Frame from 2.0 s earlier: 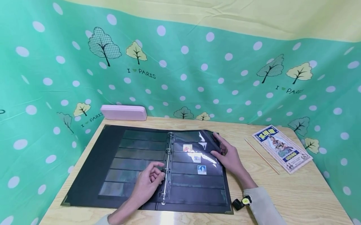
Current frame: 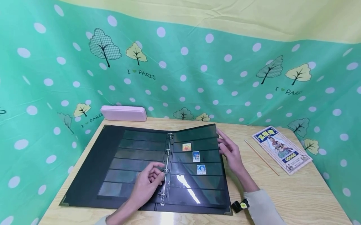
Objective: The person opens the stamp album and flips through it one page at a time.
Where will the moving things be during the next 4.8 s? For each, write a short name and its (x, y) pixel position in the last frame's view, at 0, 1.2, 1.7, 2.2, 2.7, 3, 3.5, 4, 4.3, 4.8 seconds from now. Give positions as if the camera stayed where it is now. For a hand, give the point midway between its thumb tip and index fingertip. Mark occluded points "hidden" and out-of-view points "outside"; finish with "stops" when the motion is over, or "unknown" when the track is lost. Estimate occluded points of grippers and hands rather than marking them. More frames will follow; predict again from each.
black album page with three stamps: (197, 164) (184, 168) (180, 160) (159, 152) (154, 154) (150, 154) (137, 157) (136, 162) (137, 164) (139, 165)
left hand: (163, 172) (188, 162) (173, 154) (149, 137) (143, 134) (140, 130) (115, 140) (105, 156) (110, 157) (135, 155)
right hand: (218, 137) (197, 156) (197, 152) (199, 162) stops

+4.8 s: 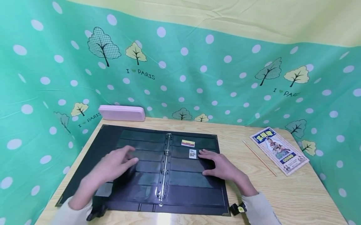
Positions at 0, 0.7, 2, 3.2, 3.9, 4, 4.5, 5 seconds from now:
black album page with yellow and white stamps: (195, 167) (195, 167) (195, 167) (195, 167) (194, 167) (194, 167) (194, 165) (191, 159)
left hand: (133, 156) (161, 164) (152, 161) unknown

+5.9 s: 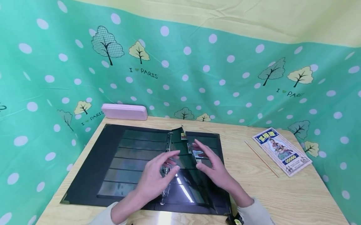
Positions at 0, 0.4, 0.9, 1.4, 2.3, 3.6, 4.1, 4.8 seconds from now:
black album page with yellow and white stamps: (188, 167) (185, 169) (184, 166) (169, 159) (149, 153) (136, 159) (137, 164) (139, 165)
left hand: (177, 161) (181, 163) (173, 155) (154, 139) (136, 124) (115, 132) (113, 147) (121, 150)
right hand: (194, 152) (186, 158) (187, 156) (200, 154) (205, 156) (205, 157) unknown

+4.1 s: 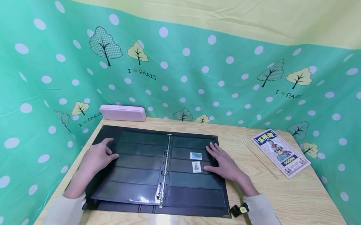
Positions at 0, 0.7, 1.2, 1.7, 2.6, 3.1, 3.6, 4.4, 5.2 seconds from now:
black album page with blue and white stamps: (196, 170) (196, 170) (196, 170) (196, 170) (196, 168) (196, 168) (196, 167) (195, 164) (184, 160)
left hand: (112, 148) (119, 151) (148, 157) (147, 157) unknown

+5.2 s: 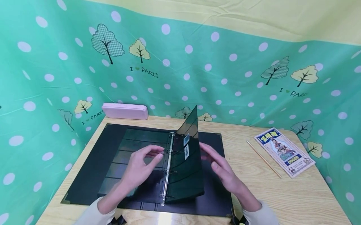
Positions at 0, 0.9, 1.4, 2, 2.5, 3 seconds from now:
black album page with blue and white stamps: (186, 159) (174, 157) (163, 154) (158, 154) (144, 155) (135, 162)
left hand: (161, 154) (171, 144) (157, 142) (149, 135) (131, 140) (108, 151)
right hand: (203, 152) (175, 181) (192, 170) (199, 168) stops

